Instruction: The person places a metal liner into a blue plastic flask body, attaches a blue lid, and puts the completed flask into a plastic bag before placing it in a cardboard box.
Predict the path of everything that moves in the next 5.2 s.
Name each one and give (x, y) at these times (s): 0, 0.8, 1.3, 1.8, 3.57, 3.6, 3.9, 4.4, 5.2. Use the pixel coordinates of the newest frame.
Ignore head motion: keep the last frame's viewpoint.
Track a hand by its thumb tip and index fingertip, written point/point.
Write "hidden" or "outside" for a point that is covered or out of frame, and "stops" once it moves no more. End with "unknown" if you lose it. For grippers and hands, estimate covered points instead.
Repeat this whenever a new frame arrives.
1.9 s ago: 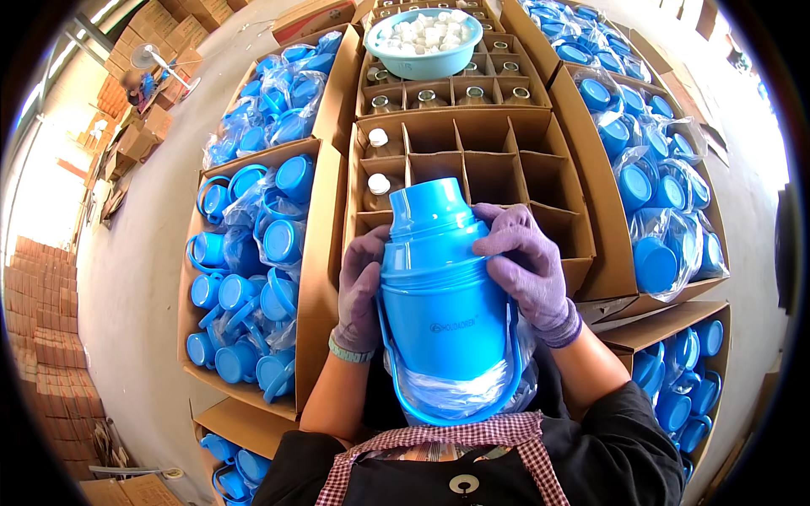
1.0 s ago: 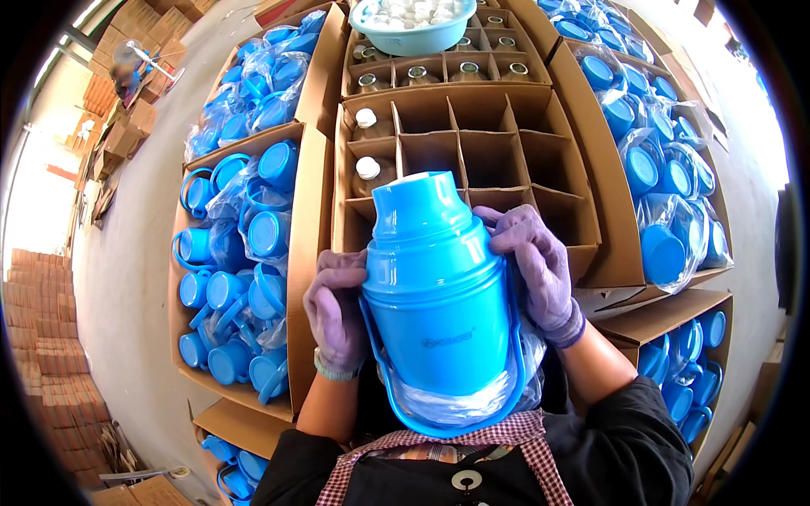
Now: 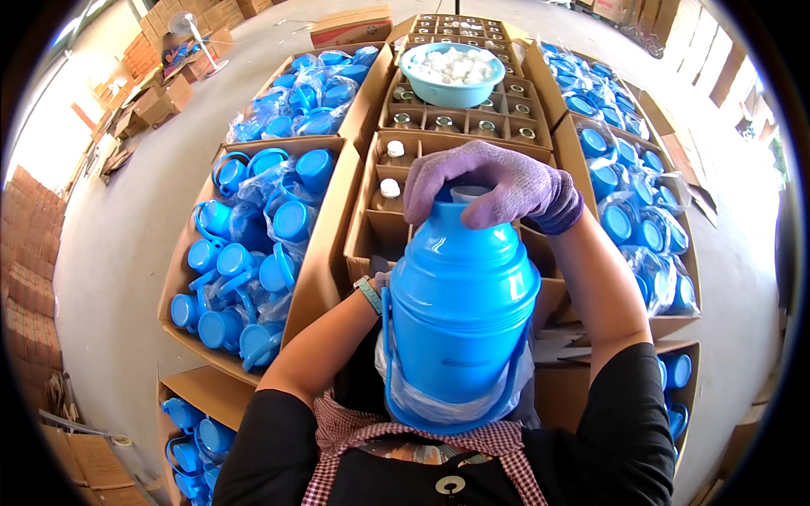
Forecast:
blue plastic flask body with handle: (456, 357) (451, 380) (453, 373) (452, 378) (452, 386) (459, 382) (439, 403) (466, 391) (453, 405)
blue flask shoulder top with spout: (464, 253) (459, 290) (486, 306) (524, 319) (524, 333) (530, 327) (506, 345) (531, 338) (497, 354)
clear plastic bag: (453, 405) (442, 422) (413, 419) (404, 420) (386, 392) (389, 386) (399, 442) (397, 386) (413, 449)
left hand: (454, 251)/(474, 256) (458, 265)/(483, 267) (444, 266)/(456, 273) (446, 327)/(453, 303) (453, 427)/(449, 344) (472, 434)/(463, 352) (442, 416)/(437, 327) (460, 426)/(456, 354) (427, 404)/(411, 331)
right hand: (463, 233)/(416, 220) (485, 261)/(428, 236) (525, 285)/(468, 235) (552, 315)/(526, 236) (524, 336)/(516, 264) (530, 324)/(530, 260) (504, 352)/(504, 273) (533, 305)/(527, 272) (482, 353)/(483, 228)

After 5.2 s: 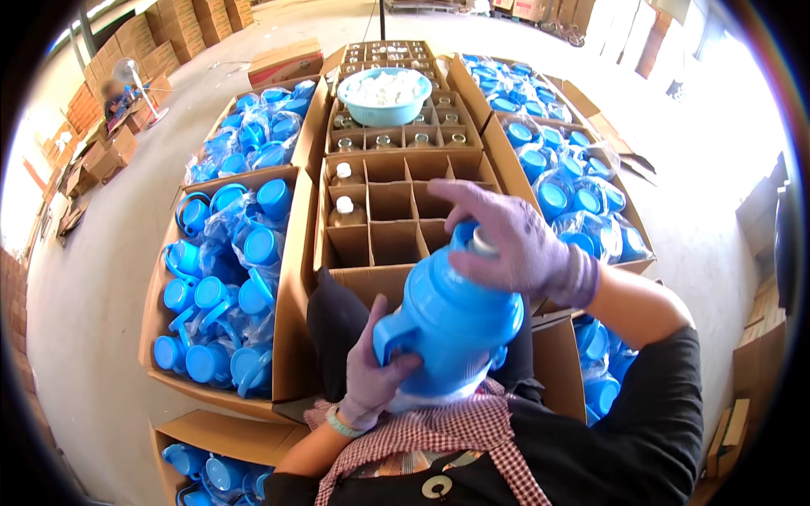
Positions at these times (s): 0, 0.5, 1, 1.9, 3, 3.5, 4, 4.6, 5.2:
blue plastic flask body with handle: (445, 348) (404, 368) (323, 302) (305, 292) (349, 296) (318, 305) (457, 309) (480, 345) (375, 220)
blue flask shoulder top with spout: (468, 281) (424, 325) (252, 301) (220, 298) (248, 308) (230, 276) (509, 239) hidden hidden
clear plastic bag: (424, 398) (391, 343) (367, 300) (345, 298) (398, 310) (381, 351) (414, 375) (437, 367) (356, 225)
left hand: (422, 362)/(391, 308) (384, 377)/(361, 335) (279, 344)/(292, 339) (263, 345)/(277, 320) (297, 340)/(306, 343) (264, 337)/(287, 332) (454, 367)/(432, 280) (591, 292)/(593, 249) (628, 246)/(625, 234)
right hand: (456, 285)/(434, 191) (427, 376)/(400, 186) (450, 302)/(443, 292) (409, 312)/(391, 290) (441, 301)/(436, 285) (477, 243)/(460, 240) (563, 279)/(540, 197) (572, 262)/(556, 241) (509, 255)/(499, 233)

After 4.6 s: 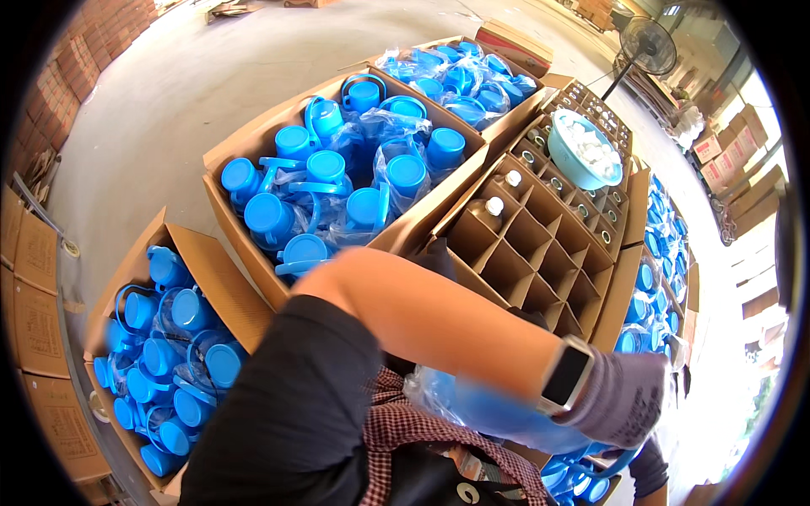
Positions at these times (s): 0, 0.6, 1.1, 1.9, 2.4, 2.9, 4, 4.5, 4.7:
blue plastic flask body with handle: (506, 411) (529, 250) (565, 206) (417, 142) (379, 130) (374, 157) hidden (399, 146) (399, 146)
blue flask shoulder top with spout: hidden hidden (597, 301) (478, 100) hidden hidden hidden (370, 141) (370, 141)
clear plastic bag: (462, 398) (514, 240) (566, 218) (446, 130) (381, 119) (376, 139) (439, 126) stops
blue cup lid: (405, 175) (405, 175) (405, 175) (405, 175) (405, 175) (405, 175) (405, 175) (422, 167) (417, 167)
left hand: (612, 447)/(638, 420) (660, 440)/(664, 430) (400, 126)/(386, 123) (463, 187)/(454, 167) (457, 178)/(441, 154) (453, 169)/(452, 155) (414, 172)/(419, 168) (429, 161)/(422, 156) (412, 187)/(415, 157)
right hand: (626, 418)/(623, 392) (598, 373)/(597, 349) (573, 290)/(576, 273) (448, 98)/(439, 72) (399, 73)/(362, 67) (360, 148)/(345, 146) (479, 302)/(466, 277) (475, 295)/(465, 272) (475, 294)/(465, 270)

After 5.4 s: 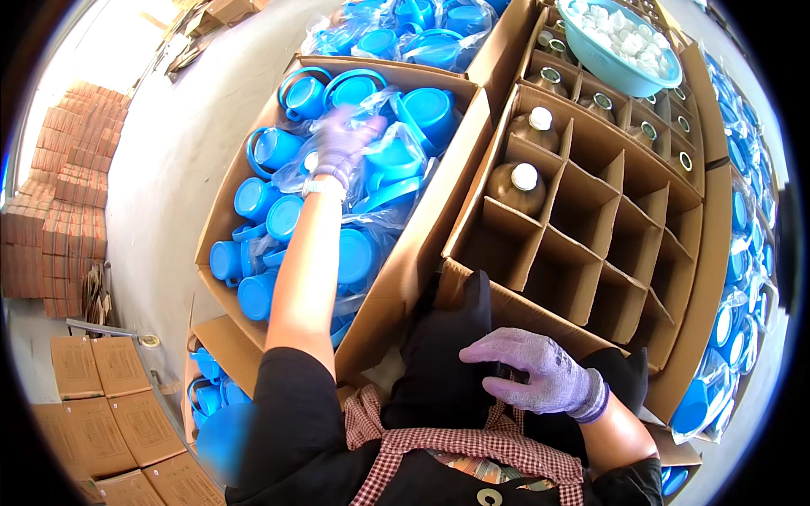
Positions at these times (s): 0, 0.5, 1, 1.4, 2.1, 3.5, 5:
blue cup lid: (392, 154) (367, 155) (306, 157) (318, 168) stops
blue plastic flask body with handle: hidden hidden (376, 210) (377, 206) outside (524, 423) (545, 454)
blue flask shoulder top with spout: hidden hidden (378, 188) (381, 184) (447, 450) (553, 308) (558, 312)
clear plastic bag: hidden hidden (386, 217) (386, 217) hidden hidden (563, 500)
left hand: (381, 123)/(357, 108) (364, 171)/(338, 185) (318, 181)/(293, 184) (382, 212)/(369, 199) unknown
right hand: (487, 385)/(469, 357) (497, 388)/(481, 358) (500, 386)/(483, 354) (514, 377)/(500, 346) unknown

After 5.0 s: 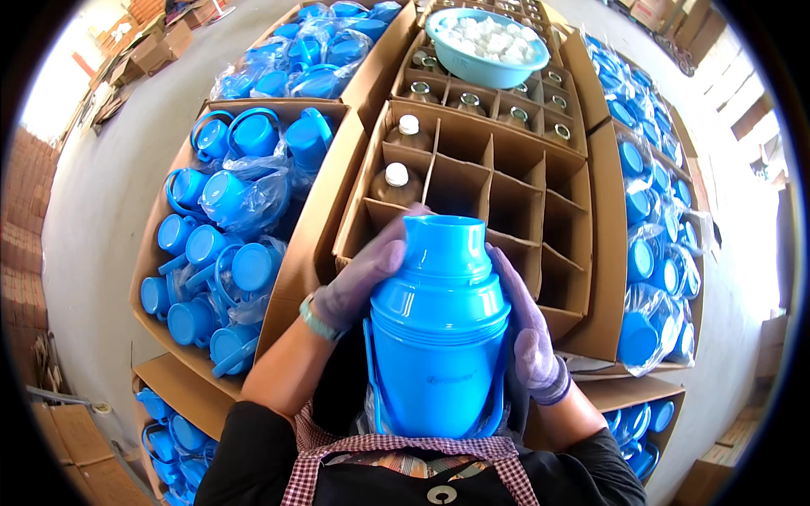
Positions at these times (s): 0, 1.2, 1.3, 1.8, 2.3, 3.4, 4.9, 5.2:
blue plastic flask body with handle: (439, 379) (466, 413) (466, 413) (466, 413) (466, 413) (460, 410) (445, 417) (453, 419)
blue flask shoulder top with spout: (442, 276) (244, 179) (268, 189) (283, 289) (424, 181) (438, 277) (432, 286) (439, 289)
silver flask liner with white stopper: (396, 186) (494, 81) (478, 91) (456, 218) (459, 312) hidden hidden hidden
left hand: (398, 251)/(437, 215) (242, 138)/(279, 122) (278, 144)/(324, 136) (276, 240)/(316, 221) (389, 130)/(440, 143) (441, 237)/(479, 219) (362, 326)/(380, 312) (436, 397)/(417, 353)

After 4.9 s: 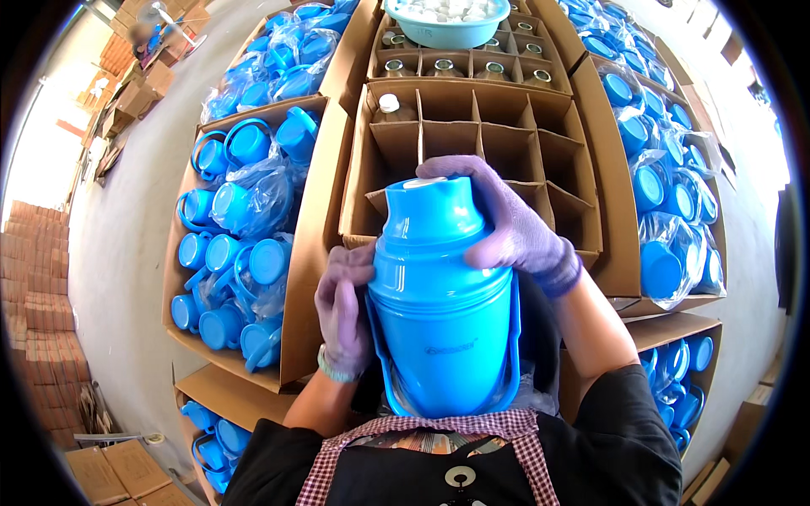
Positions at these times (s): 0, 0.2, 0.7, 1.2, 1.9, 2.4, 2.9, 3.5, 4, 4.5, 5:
blue plastic flask body with handle: (445, 358) (452, 358) (460, 362) (411, 466) (465, 435) (465, 426) (406, 452) (411, 450) (382, 474) outside (317, 314)
blue flask shoulder top with spout: (437, 243) (443, 245) (454, 236) outside (594, 378) (590, 412) (521, 468) (541, 443) (506, 481) outside (175, 272)
clear plastic bag: (534, 398) (534, 398) (529, 407) (481, 395) (410, 373) (396, 371) (378, 433) (410, 385) (388, 396) (408, 411) (385, 365)
left hand: (359, 279)/(377, 266) (435, 338)/(410, 295) (425, 224)/(452, 219) (455, 353)/(485, 313) (487, 453)/(462, 366) (455, 474)/(460, 385) (416, 467)/(435, 381) (393, 367)/(388, 351) (327, 424)/(326, 363) (422, 494)/(429, 437) (220, 339)/(245, 302)
right hand: (466, 278)/(430, 165) (523, 237)/(430, 161) (441, 291)/(427, 134) outside (614, 353)/(611, 302) (582, 416)/(597, 338) (554, 492)/(530, 455) (562, 467)/(577, 372) (538, 490)/(527, 437) outside/(487, 499) (537, 371)/(545, 367)

